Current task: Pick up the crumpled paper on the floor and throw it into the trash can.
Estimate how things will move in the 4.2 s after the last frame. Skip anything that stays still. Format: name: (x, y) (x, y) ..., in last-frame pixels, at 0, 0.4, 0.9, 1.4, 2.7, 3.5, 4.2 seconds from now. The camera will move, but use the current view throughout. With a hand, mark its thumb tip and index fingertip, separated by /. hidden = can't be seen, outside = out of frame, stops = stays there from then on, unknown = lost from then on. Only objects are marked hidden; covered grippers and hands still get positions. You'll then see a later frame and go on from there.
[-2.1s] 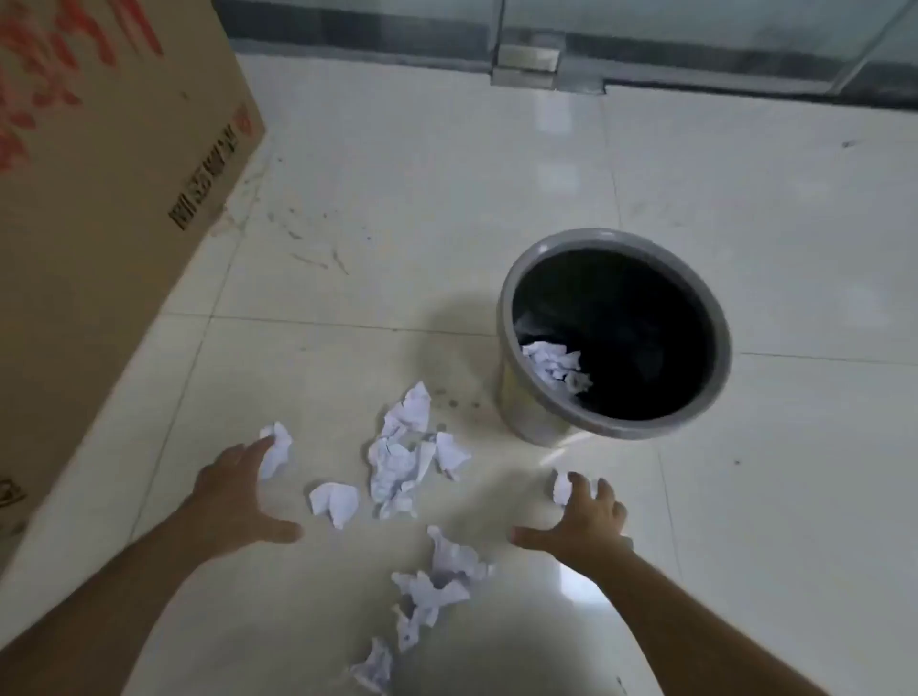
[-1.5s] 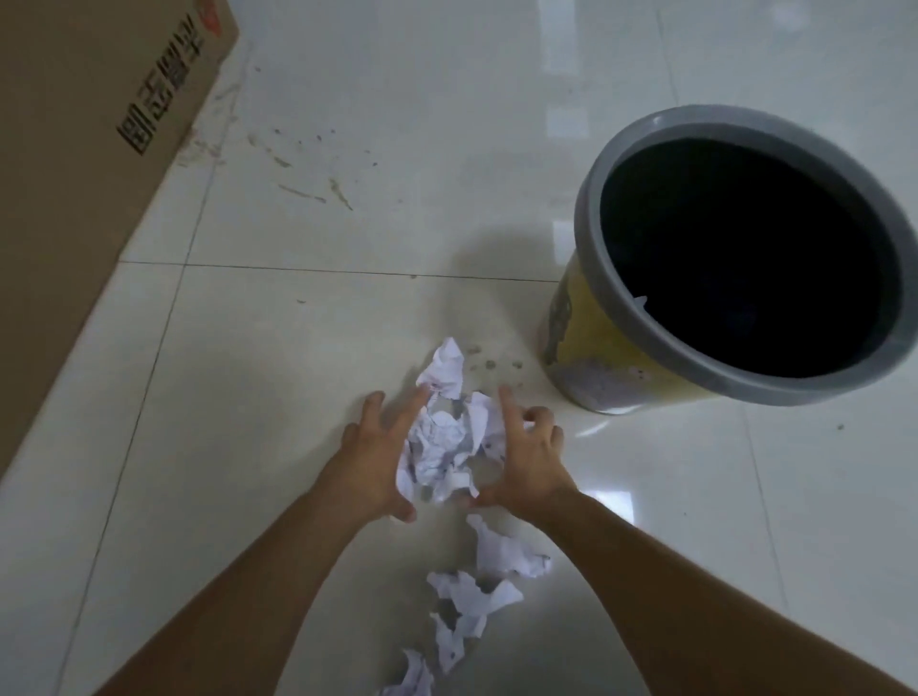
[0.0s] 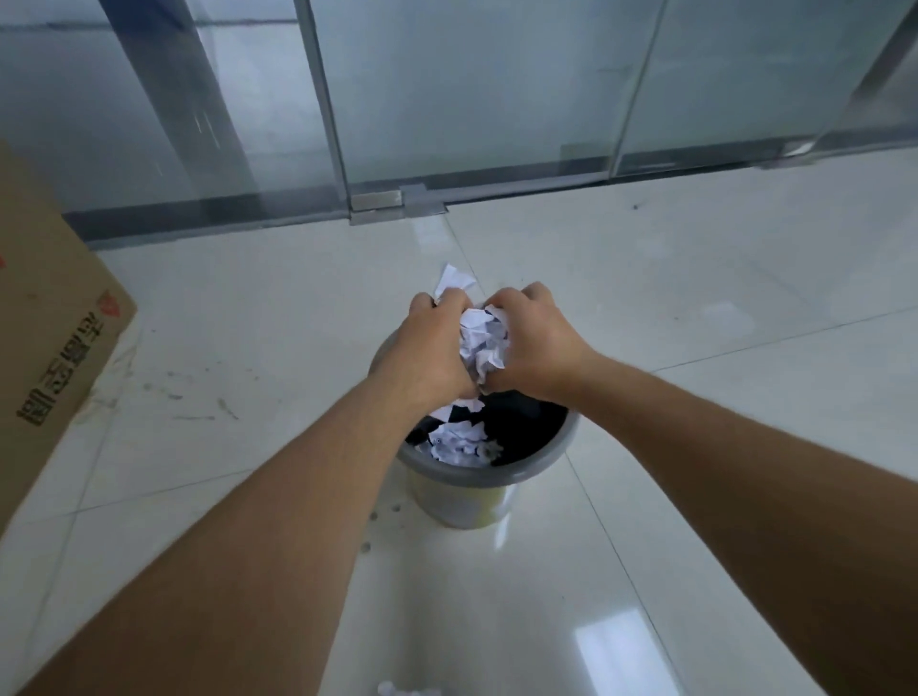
large bunch of crumpled white paper: (480, 337) (458, 456) hidden hidden hidden hidden hidden
small bunch of crumpled white paper: (406, 689) (406, 689) outside (367, 674) (448, 444) (448, 444) hidden
crumpled white paper scrap: hidden (315, 532) (315, 532) (315, 532) (315, 532) (301, 473) (441, 389)
left hand: (482, 391)/(474, 317) (399, 471)/(373, 384) outside (357, 690)/(353, 679) (303, 511)/(284, 468) (311, 479)/(314, 468) (468, 326)/(431, 274)
right hand: (481, 391)/(488, 310) (394, 456)/(396, 340) outside/(401, 692) outside/(371, 676) (305, 580)/(295, 515) (420, 667)/(419, 591) (385, 626)/(356, 543)

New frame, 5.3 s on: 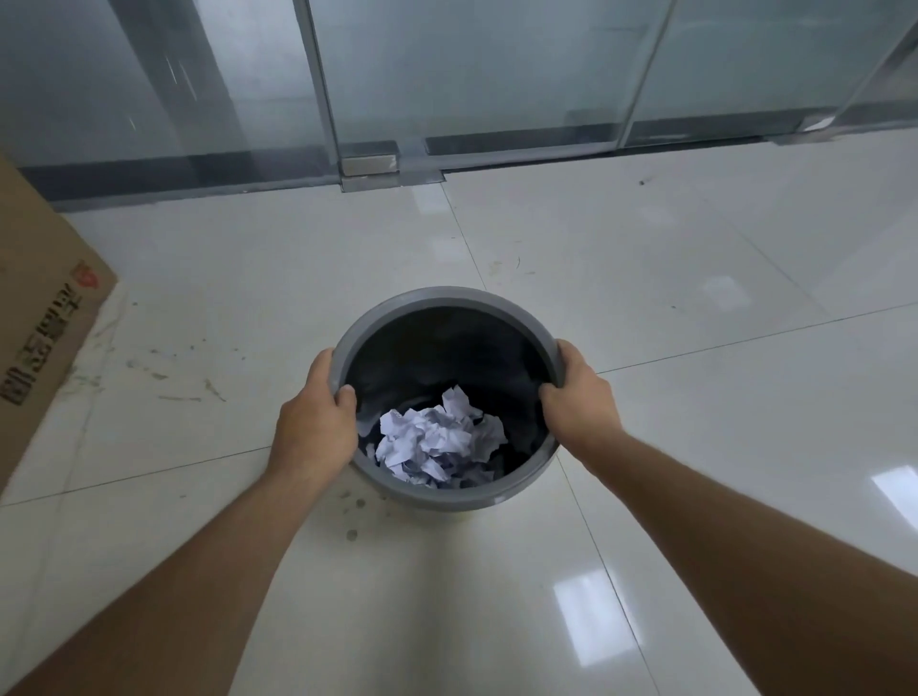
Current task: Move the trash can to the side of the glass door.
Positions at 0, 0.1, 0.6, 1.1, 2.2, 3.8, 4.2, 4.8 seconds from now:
yellow trash can with gray rim: (446, 402) (442, 375) hidden hidden hidden hidden hidden outside
left hand: (342, 383)/(343, 351) (315, 348)/(316, 311) unknown
right hand: (557, 393)/(539, 354) (574, 361)/(552, 315) unknown

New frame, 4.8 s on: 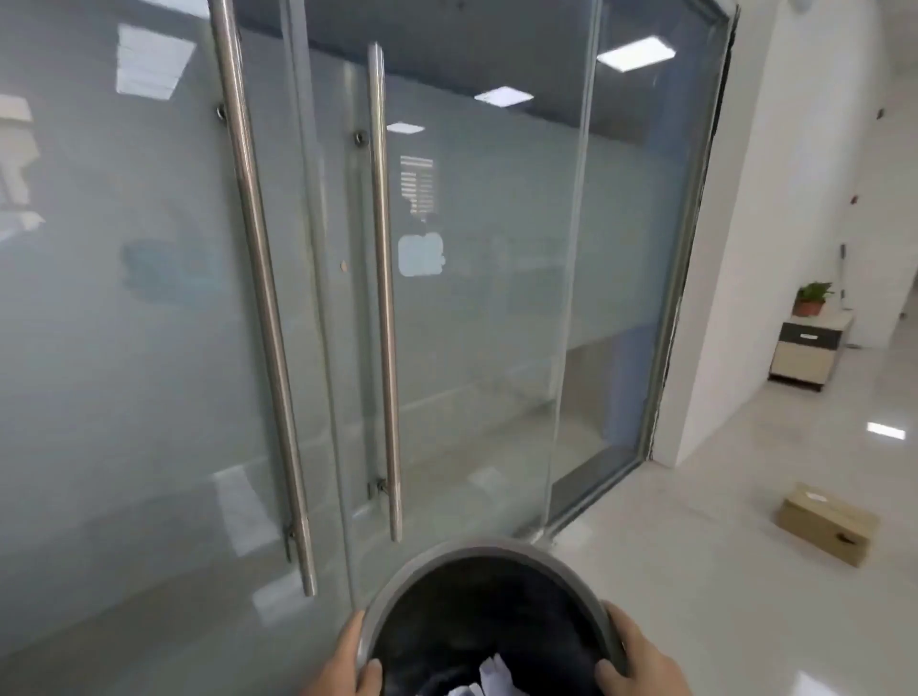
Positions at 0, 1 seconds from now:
yellow trash can with gray rim: (491, 626) outside
left hand: (370, 629)/(339, 570) outside
right hand: (587, 657)/(588, 586) outside

